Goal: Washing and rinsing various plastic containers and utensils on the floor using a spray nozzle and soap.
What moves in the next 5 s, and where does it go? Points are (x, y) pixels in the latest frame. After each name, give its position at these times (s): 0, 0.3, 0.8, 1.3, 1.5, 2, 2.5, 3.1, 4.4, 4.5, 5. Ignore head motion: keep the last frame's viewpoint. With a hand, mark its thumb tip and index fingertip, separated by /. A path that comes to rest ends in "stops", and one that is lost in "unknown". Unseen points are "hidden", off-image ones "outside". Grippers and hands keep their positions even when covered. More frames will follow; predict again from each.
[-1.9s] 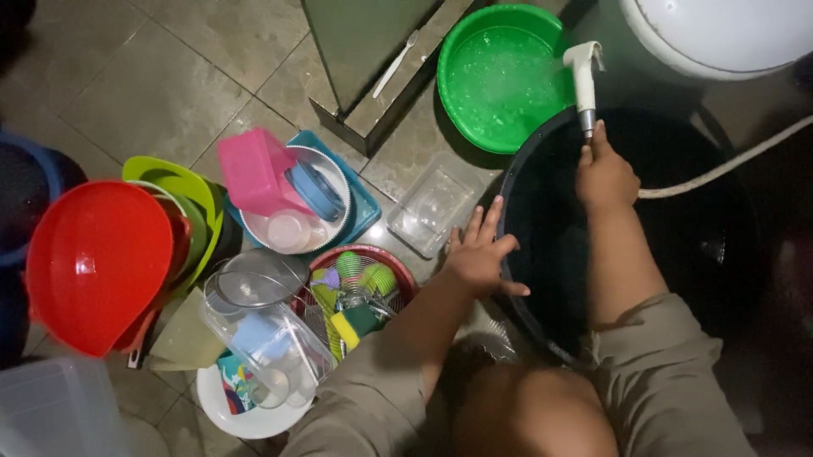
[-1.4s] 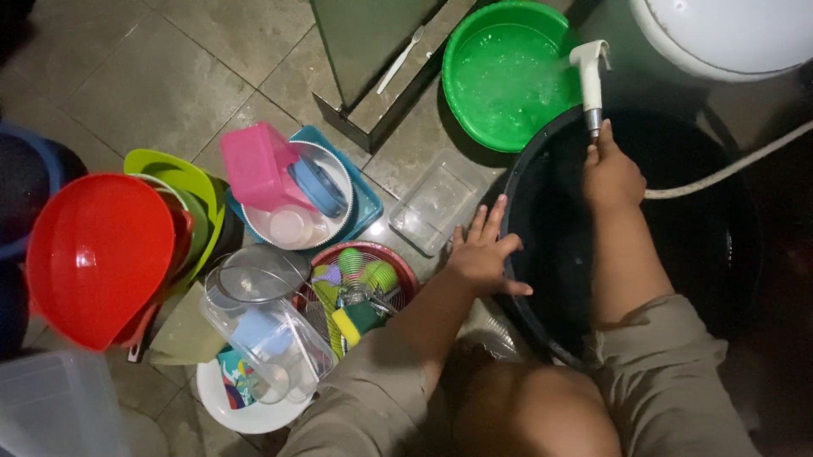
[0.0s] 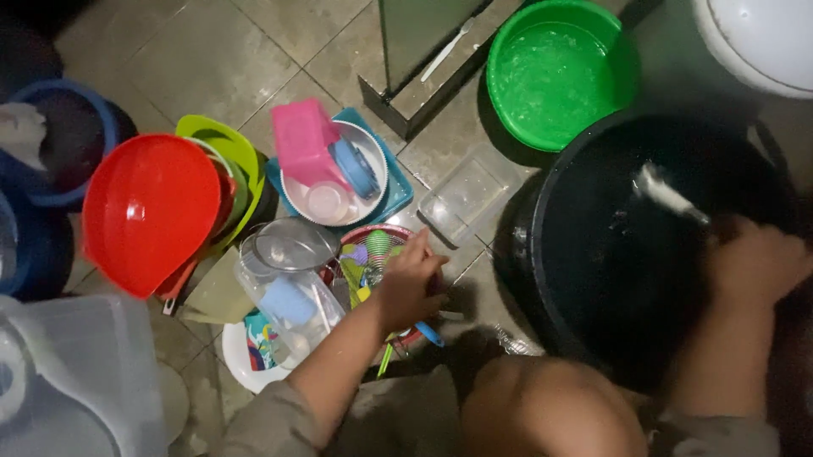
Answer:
small clear rectangular tub: (467, 197) (467, 197) (467, 197) (464, 193) (467, 191) (468, 247) (480, 269) stops
left hand: (441, 304)/(446, 258) (341, 367)/(340, 305) (241, 399)/(215, 347) (263, 402)/(250, 344) (263, 391)/(252, 337) (269, 385)/(261, 331) (243, 354)/(243, 313) (428, 311)/(371, 256) (547, 349)/(536, 287) (559, 355)/(564, 305) outside
right hand: (712, 233)/(732, 223) (514, 177)/(526, 146) (374, 240)/(396, 239) (434, 221)/(434, 204) (459, 237)/(453, 225) (468, 277)/(476, 275) (300, 282)/(302, 242) (448, 342)/(451, 287) outside outside outside

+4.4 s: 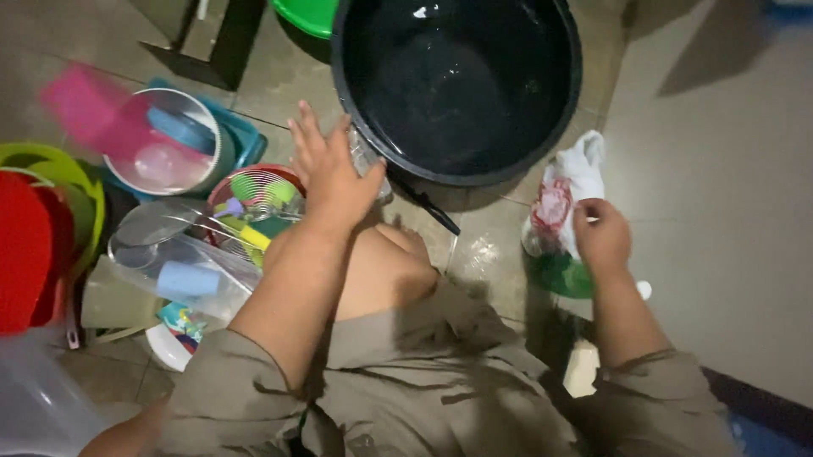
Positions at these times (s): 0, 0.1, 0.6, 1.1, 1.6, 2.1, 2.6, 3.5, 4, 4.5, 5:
green soap pump bottle: (565, 274) (565, 274) (565, 274) (565, 274) (565, 274) (565, 274) (565, 274) (582, 278) (580, 208) (359, 209) (389, 233)
left hand: (382, 164)/(348, 119) (389, 162)/(368, 116) (416, 282)/(411, 273) (356, 284)/(339, 246) (406, 220)/(407, 205) (479, 254)/(479, 246) (338, 336)/(333, 294) (323, 297)/(314, 285) (352, 279)/(345, 253) (379, 234)/(319, 197) (408, 239)/(392, 201)
right hand: (578, 206)/(581, 203) (602, 222)/(611, 219) (556, 274)/(559, 258) (492, 340)/(483, 319) (450, 337)/(454, 327) (418, 340)/(427, 348) (391, 347)/(373, 308) (610, 277)/(616, 272) (625, 217)/(639, 200) (370, 182)/(388, 168) (347, 196)/(376, 108)

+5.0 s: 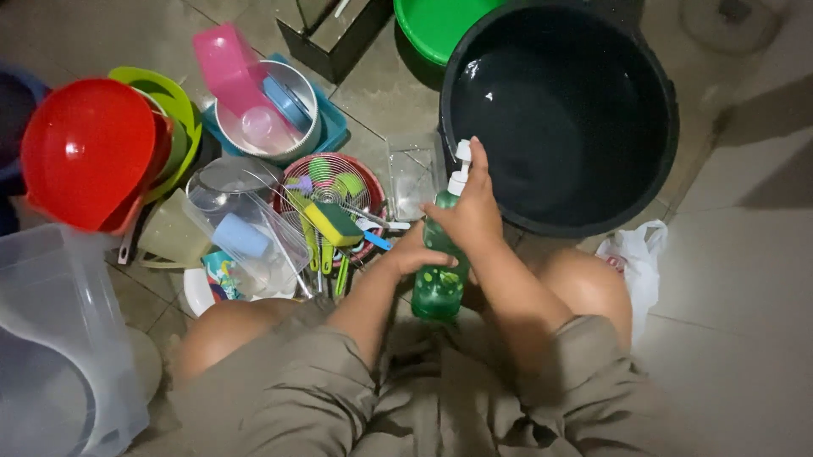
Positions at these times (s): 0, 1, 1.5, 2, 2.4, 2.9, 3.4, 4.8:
green soap pump bottle: (442, 254) (440, 255) (436, 261) (439, 263) (437, 267) (445, 222) (669, 296) hidden
left hand: (456, 266)/(450, 226) (472, 250)/(449, 222) (466, 256)/(431, 229) (468, 257)/(429, 227) (468, 264)/(437, 230) (451, 252)/(428, 193) (352, 218)/(319, 162) (280, 251)/(255, 228)
right hand: (422, 205)/(478, 134) (424, 208)/(454, 138) (416, 212)/(455, 147) (422, 209)/(449, 161) (427, 214)/(450, 171) (441, 187)/(476, 157) (771, 263)/(783, 240) (342, 176)/(352, 148)

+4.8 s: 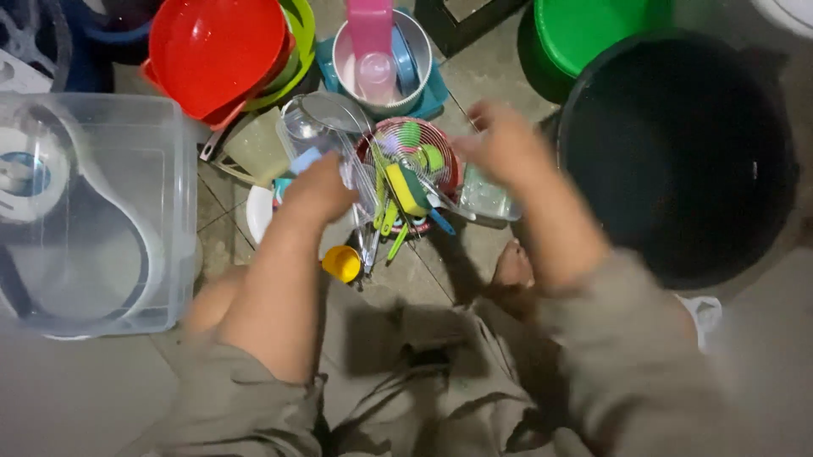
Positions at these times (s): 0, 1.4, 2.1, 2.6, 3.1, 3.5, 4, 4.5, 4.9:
yellow and green sponge: (408, 188) (482, 193) (471, 192) (484, 176) (498, 186) (384, 170) (383, 199) (382, 224) (382, 243)
left hand: (361, 197)/(342, 167) (401, 189)/(399, 180) (390, 192)/(381, 165) (355, 190)/(342, 160) (341, 190)/(328, 160) (341, 188)/(327, 156) (318, 207)/(303, 173) (318, 206)/(304, 173) (328, 203)/(314, 170)
right hand: (451, 144)/(467, 120) (480, 193)/(483, 186) (462, 191)/(465, 188) (473, 183)/(493, 164) (496, 178)/(503, 174) (367, 187)/(380, 162) (340, 260)/(343, 248) (338, 294)/(338, 257) (347, 259)/(356, 254)

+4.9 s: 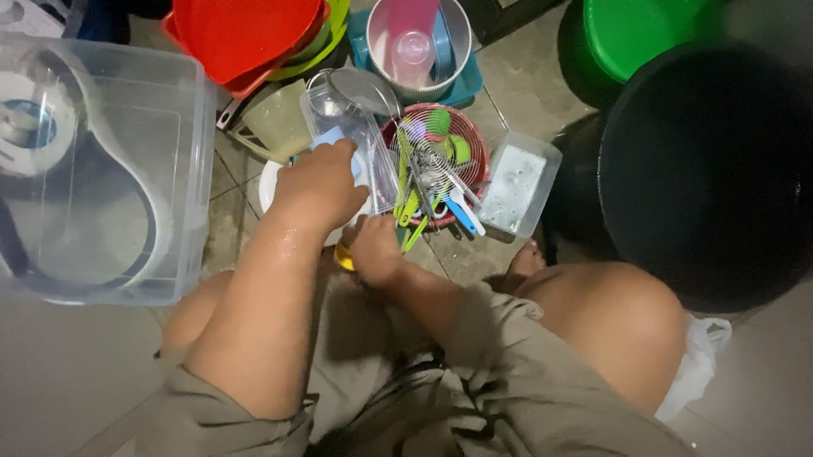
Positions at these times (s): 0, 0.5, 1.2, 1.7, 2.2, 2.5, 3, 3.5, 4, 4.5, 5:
yellow and green sponge: (399, 235) (393, 236) (526, 152) (497, 201) stops
large black basin: (714, 178) (714, 178) (714, 178) (718, 176) (709, 184) (732, 188) (734, 196) stops
round green basin: (650, 28) (650, 28) (650, 28) (650, 28) (650, 28) (650, 28) (650, 28) (648, 23) (627, 46) (550, 84) (538, 89)
left hand: (359, 189)/(346, 153) (367, 189)/(353, 152) (393, 188)/(381, 151) (429, 185)/(420, 147) (457, 185)/(452, 144) (460, 196)/(454, 160) (465, 201)/(464, 159) (440, 202)/(441, 155) (430, 203)/(425, 158) (433, 210)/(432, 169) (400, 200)/(397, 170)
right hand: (361, 248)/(371, 244) (356, 252)/(359, 243) (519, 111)/(537, 125) (578, 124)/(599, 94) (588, 188)/(600, 166) (619, 235)/(631, 214) (581, 122)/(601, 105) (566, 86)/(605, 56) (557, 100)/(580, 73) (506, 138)/(515, 126) (480, 149)/(495, 129)

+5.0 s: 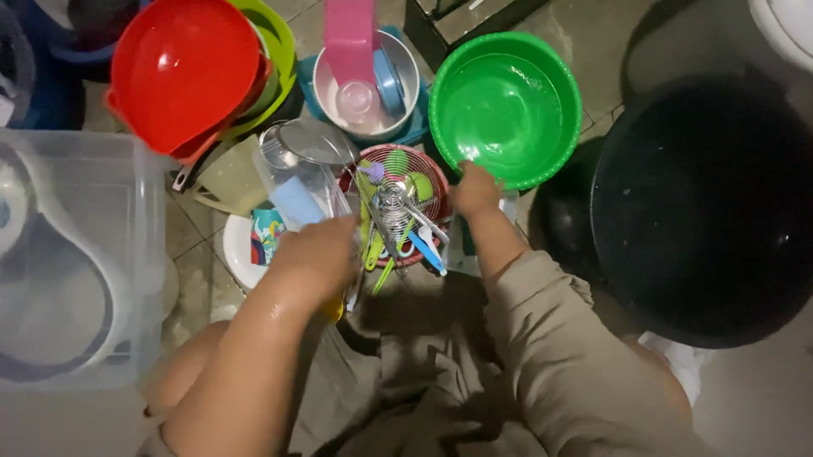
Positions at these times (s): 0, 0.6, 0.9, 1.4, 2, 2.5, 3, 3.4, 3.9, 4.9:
round green basin: (506, 112) (541, 174) stops
pink rectangular container: (349, 41) (359, 34) (340, 32) (363, 76) (494, 107) (629, 126) (711, 273) (673, 154) (500, 154) (797, 244)
left hand: (354, 264)/(352, 230) (346, 238)/(336, 238) (343, 264)/(337, 220) (359, 179)/(349, 152) (462, 231)/(441, 163) (479, 244)/(445, 157) (438, 224)/(416, 161) (425, 219)/(392, 153) (392, 183)/(351, 143) (398, 184)/(369, 148)
right hand: (445, 187)/(460, 164) (365, 48)/(384, 40) (359, 27)/(357, 27) (415, 226)/(413, 207) (528, 214)/(539, 183) (697, 188)/(699, 173) (770, 303)/(786, 293) (718, 234)/(721, 218) (586, 149)/(586, 133) outside

